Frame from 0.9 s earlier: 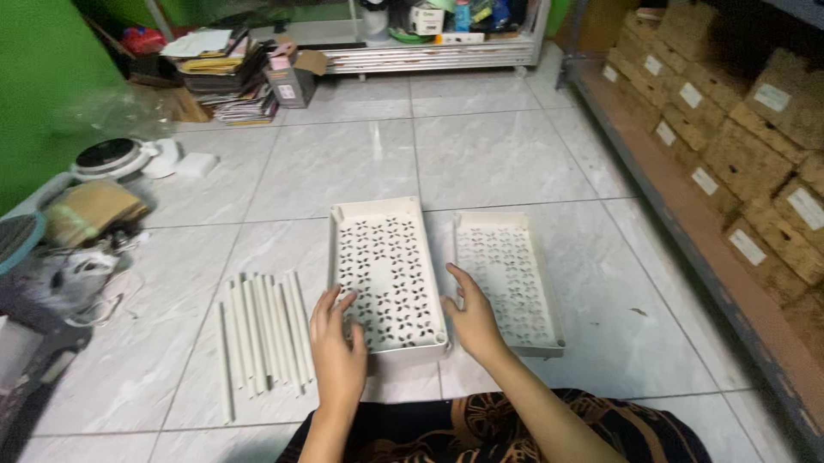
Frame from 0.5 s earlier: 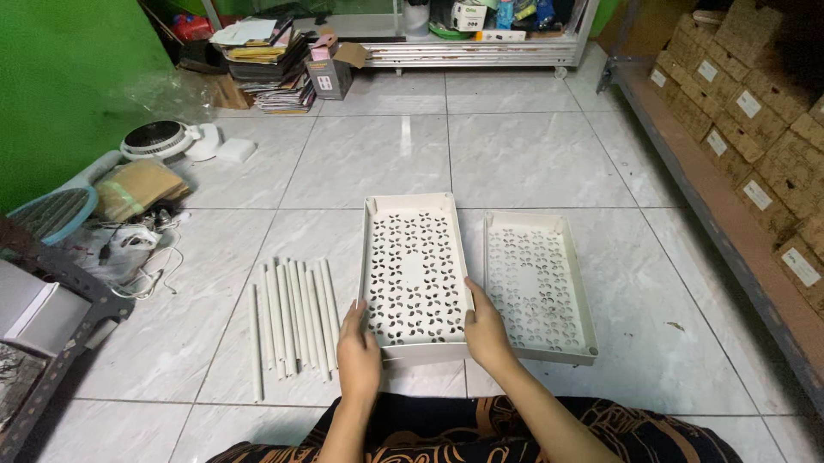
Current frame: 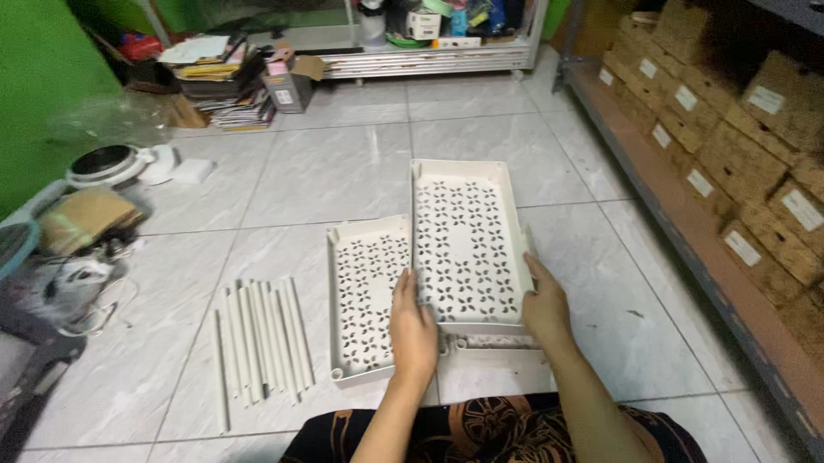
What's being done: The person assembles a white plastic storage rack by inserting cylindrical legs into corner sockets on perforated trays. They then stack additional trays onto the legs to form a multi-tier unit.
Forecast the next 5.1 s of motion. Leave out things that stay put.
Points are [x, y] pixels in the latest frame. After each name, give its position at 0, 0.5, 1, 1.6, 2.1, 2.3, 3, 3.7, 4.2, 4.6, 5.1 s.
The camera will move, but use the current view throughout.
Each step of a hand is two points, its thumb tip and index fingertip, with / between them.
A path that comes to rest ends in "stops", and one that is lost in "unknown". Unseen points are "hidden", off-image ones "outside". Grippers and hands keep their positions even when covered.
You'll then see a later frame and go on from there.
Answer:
white perforated plastic tray: [466, 244] [505, 268] [503, 264] [503, 264] [503, 264] hidden hidden hidden hidden hidden hidden
white perforated plastic tray: [371, 296] [371, 296] [371, 296] [379, 282] [442, 236] [485, 239] [511, 259] [511, 259] [511, 259] hidden hidden
white perforated plastic tray: hidden hidden hidden hidden [379, 278] [379, 278] [379, 278] [378, 279] [418, 214] [514, 232] [527, 242]
left hand: [419, 305]/[408, 272] [459, 327]/[452, 284] [447, 313]/[445, 284] [339, 344]/[338, 309] [394, 299]/[391, 264] [433, 297]/[430, 262] [454, 297]/[445, 270] [335, 339]/[324, 318] [376, 289]/[358, 265] [468, 292]/[452, 268] [490, 292]/[472, 273]
right hand: [532, 294]/[526, 251] [561, 307]/[560, 276] [527, 287]/[532, 260] [442, 316]/[430, 287] [508, 286]/[506, 257] [553, 284]/[548, 251] [518, 281]/[523, 249] [426, 335]/[432, 303] [482, 285]/[494, 248] [582, 293]/[594, 263] [593, 288]/[598, 272]

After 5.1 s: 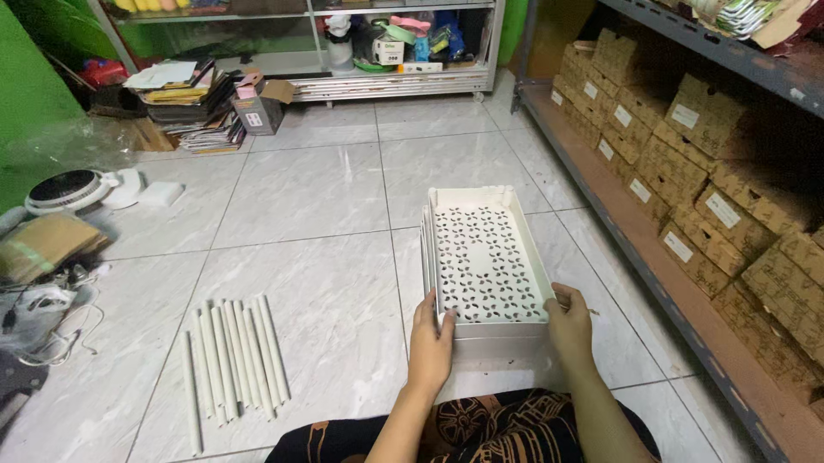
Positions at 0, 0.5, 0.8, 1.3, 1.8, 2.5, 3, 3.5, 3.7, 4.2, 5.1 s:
bunch of white plastic rods: [234, 361] [234, 361] [234, 361] [234, 361] [252, 340] [333, 311] [359, 306] [361, 311] [359, 312] [313, 323] [216, 357]
left hand: [448, 309]/[432, 292] [424, 303]/[425, 292] [427, 315]/[427, 300] [247, 346]/[231, 328] [264, 358]/[235, 349] [342, 334]/[319, 316] [370, 329]/[357, 305] [362, 340]/[348, 319] [361, 340]/[339, 318] [295, 363]/[292, 331] [219, 398]/[191, 373]
right hand: [550, 302]/[555, 287] [534, 306]/[543, 288] [545, 300]/[555, 274] [312, 339]/[312, 309] [272, 364]/[282, 330] [350, 341]/[358, 311] [376, 333]/[386, 304] [369, 340]/[377, 313] [366, 341]/[378, 308] [312, 356]/[315, 323] [223, 396]/[220, 362]

